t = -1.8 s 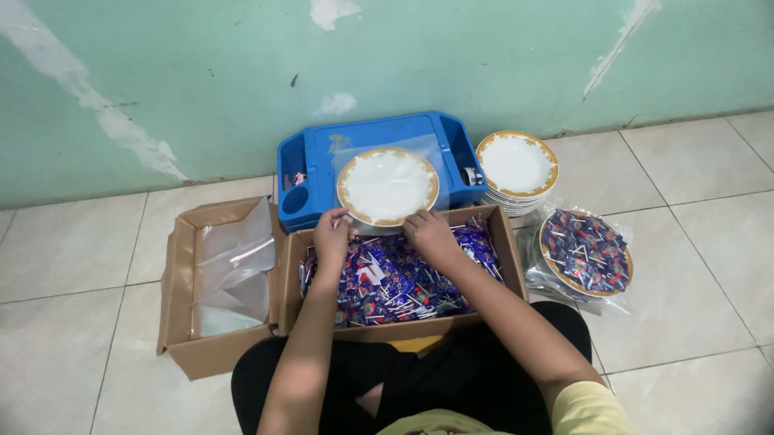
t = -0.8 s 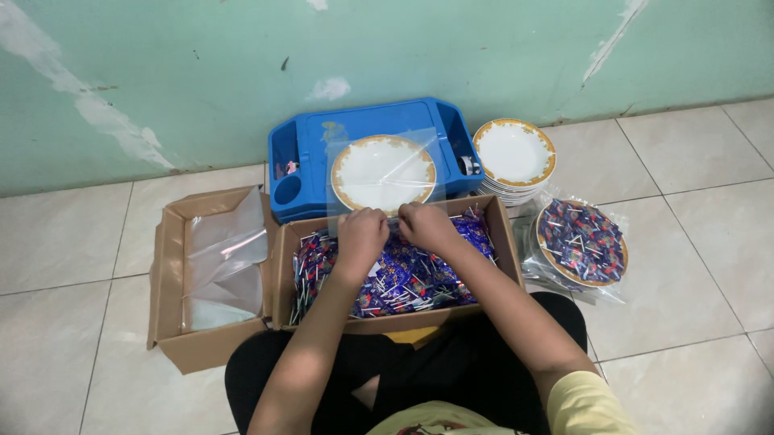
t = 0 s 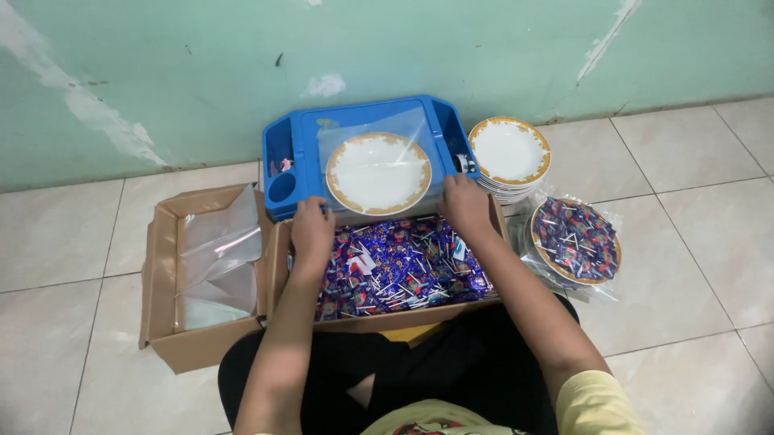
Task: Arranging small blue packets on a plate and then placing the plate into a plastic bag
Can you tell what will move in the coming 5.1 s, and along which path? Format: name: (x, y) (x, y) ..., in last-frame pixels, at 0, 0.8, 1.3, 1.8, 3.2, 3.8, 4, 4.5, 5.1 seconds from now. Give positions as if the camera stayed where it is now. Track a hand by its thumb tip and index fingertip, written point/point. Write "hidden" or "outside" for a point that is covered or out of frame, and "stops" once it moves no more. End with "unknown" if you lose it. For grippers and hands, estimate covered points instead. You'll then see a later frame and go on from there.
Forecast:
white plate with gold rim: (379, 174) (379, 174) (379, 174) (379, 174) (397, 183) (387, 189) (387, 187) (382, 180) (382, 180)
clear plastic bag: (380, 161) (365, 119) (366, 112) (366, 110) (371, 124) stops
left hand: (326, 210)/(322, 203) (331, 152)/(324, 142) (325, 128)/(319, 116) (324, 134)/(324, 128) (351, 191)/(331, 179) (335, 197)/(316, 187) (336, 199)/(319, 186) (332, 221)/(324, 207) (393, 282)/(394, 266)
right hand: (444, 198)/(450, 190) (420, 136)/(433, 149) (409, 126)/(423, 131) (421, 122)/(425, 137) (441, 172)/(442, 168) (430, 194)/(434, 189) (428, 190)/(431, 186) (434, 206)/(434, 208) (421, 263)/(416, 252)

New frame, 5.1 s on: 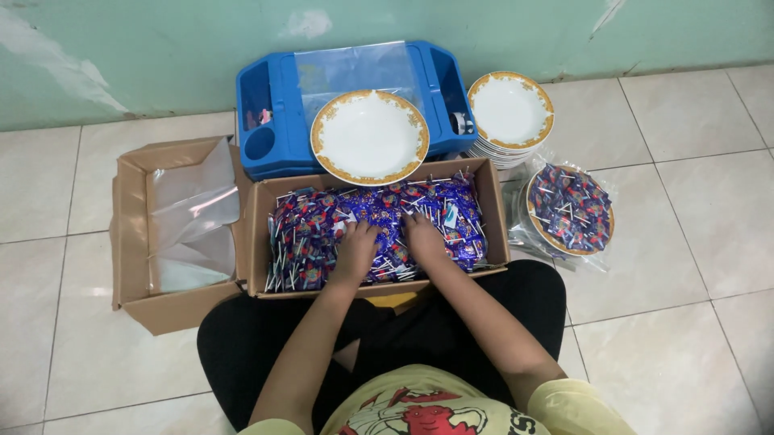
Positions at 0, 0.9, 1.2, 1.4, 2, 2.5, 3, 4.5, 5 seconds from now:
blue lollipop packet: hidden hidden (396, 218) (402, 194) (393, 139) (375, 126) stops
blue lollipop packet: hidden hidden hidden hidden hidden (345, 244) (351, 242) (357, 133) (364, 123)
left hand: (380, 248)/(381, 232) (381, 243)/(380, 235) (373, 236)/(377, 229) (357, 244)/(357, 239) (336, 255)/(337, 251) (331, 265)/(335, 266) (337, 269)/(336, 268) (341, 151)/(343, 156) (359, 148)/(357, 146)
right hand: (409, 229)/(404, 218) (394, 236)/(397, 232) (407, 221)/(407, 219) (428, 201)/(429, 200) (418, 150)/(421, 151) (386, 144)/(395, 143) (399, 247)/(402, 244) stops

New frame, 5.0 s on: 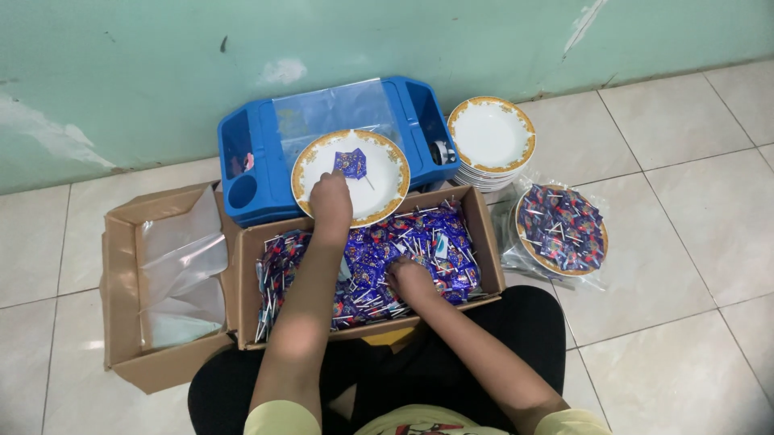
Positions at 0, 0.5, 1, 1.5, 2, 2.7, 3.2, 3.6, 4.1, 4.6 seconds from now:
blue lollipop packet: hidden hidden hidden (369, 231) (362, 187) (363, 167) (367, 165) (364, 163) (357, 158) (357, 158)
blue lollipop packet: hidden hidden hidden hidden (344, 266) (336, 180) (341, 168) (338, 166) stops
left hand: (340, 188)/(338, 186) (368, 267)/(371, 259) (385, 290)/(386, 292) (331, 297)/(335, 299) (314, 276)/(315, 277) (324, 205)/(322, 204) (325, 187)/(322, 179) (323, 184)/(323, 176) (342, 233)/(334, 224) (364, 282)/(359, 279)
right hand: (389, 278)/(391, 275) (389, 275)/(390, 273) (393, 269)/(394, 267) (397, 235)/(401, 234) (388, 188)/(394, 189) (381, 176)/(387, 177) (385, 178)/(392, 181) (380, 178)/(387, 177) (416, 209)/(418, 211) (401, 263)/(404, 261)

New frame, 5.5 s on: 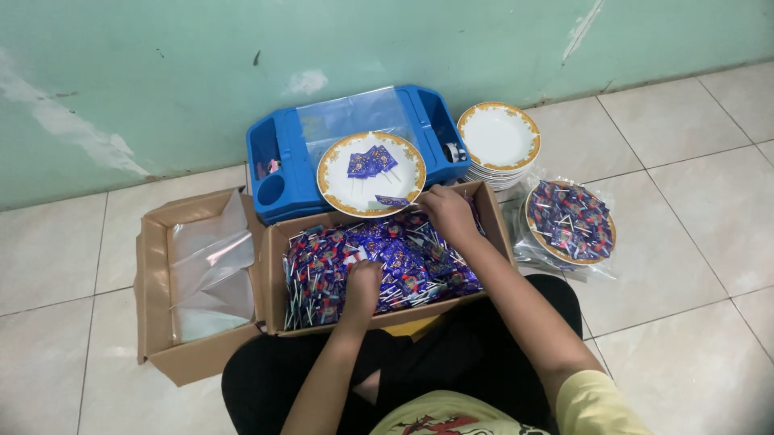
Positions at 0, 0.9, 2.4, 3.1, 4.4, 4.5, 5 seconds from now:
blue lollipop packet: (392, 201) (382, 163) (377, 154) (384, 156) stops
blue lollipop packet: (381, 248) (349, 237) (346, 161) stops
left hand: (378, 270)/(381, 269) (337, 269)/(338, 262) (338, 179)/(336, 180) (332, 202)/(322, 196) (383, 269)/(381, 267) (377, 263)/(376, 261) (372, 270)/(371, 271)
right hand: (419, 204)/(425, 204) (400, 174)/(406, 178) (379, 172)/(387, 173) (408, 188)/(421, 175) (427, 249)/(425, 246) (423, 256)/(421, 254) (429, 259)/(430, 258)

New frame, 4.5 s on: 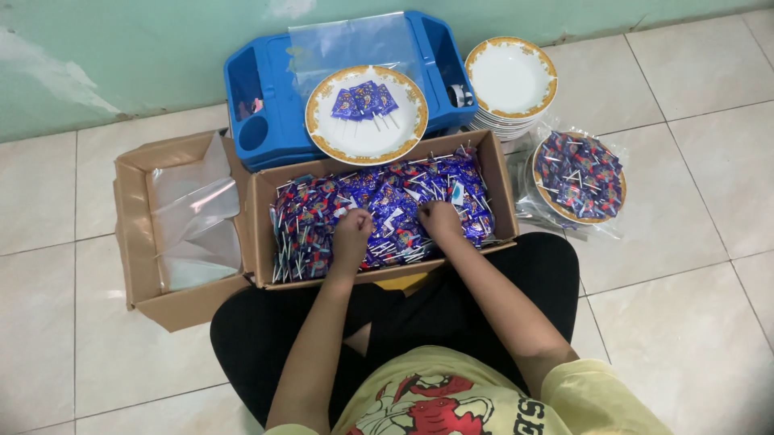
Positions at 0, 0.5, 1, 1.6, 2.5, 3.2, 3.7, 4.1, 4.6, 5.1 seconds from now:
blue lollipop packet: hidden hidden (395, 196) (382, 137) (356, 111) stops
blue lollipop packet: hidden hidden hidden hidden hidden (383, 216) (386, 155) (374, 135) (372, 127) (345, 103)
left hand: (374, 220)/(373, 218) (368, 227)/(368, 228) (355, 226)/(356, 221) (367, 229)/(369, 222) (370, 229)/(371, 222) (365, 224)/(365, 219) (367, 182)/(368, 175) (356, 150)/(357, 148) (355, 141)/(358, 138) (377, 119)/(375, 113)
right hand: (422, 214)/(420, 212) (429, 217)/(430, 216) (412, 201)/(409, 199) (406, 135)/(408, 133) (349, 126)/(359, 123) (429, 205)/(432, 202) (431, 208)/(433, 204) (427, 211)/(430, 207) stops

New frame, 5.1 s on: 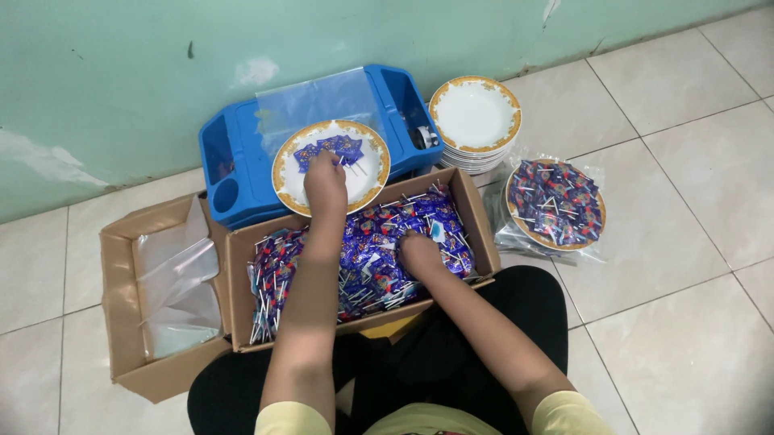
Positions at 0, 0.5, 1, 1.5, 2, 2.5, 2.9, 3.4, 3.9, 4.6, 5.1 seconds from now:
blue lollipop packet: hidden hidden hidden hidden (370, 247) (344, 192) (345, 168) (330, 153) stops
blue lollipop packet: hidden hidden hidden hidden (351, 245) (354, 253) (352, 253) (343, 252) (313, 230) (315, 158) (308, 164)
left hand: (338, 168)/(336, 163) (337, 187)/(342, 179) (336, 267)/(336, 268) (334, 269)/(332, 271) (347, 266)/(344, 265) (346, 274)/(344, 274) (348, 276)/(344, 274) (345, 277)/(343, 275) (321, 260)/(321, 256) (315, 181)/(312, 182) (300, 209)/(299, 205)
right hand: (404, 251)/(406, 248) (403, 252)/(406, 246) (409, 252)/(410, 248) (402, 255)/(403, 250) (392, 252)/(393, 246) (373, 193)/(374, 190) (371, 174)/(375, 171) (350, 164)/(353, 162) (344, 154)/(347, 153) (343, 156)/(346, 152) (392, 189)/(391, 185)

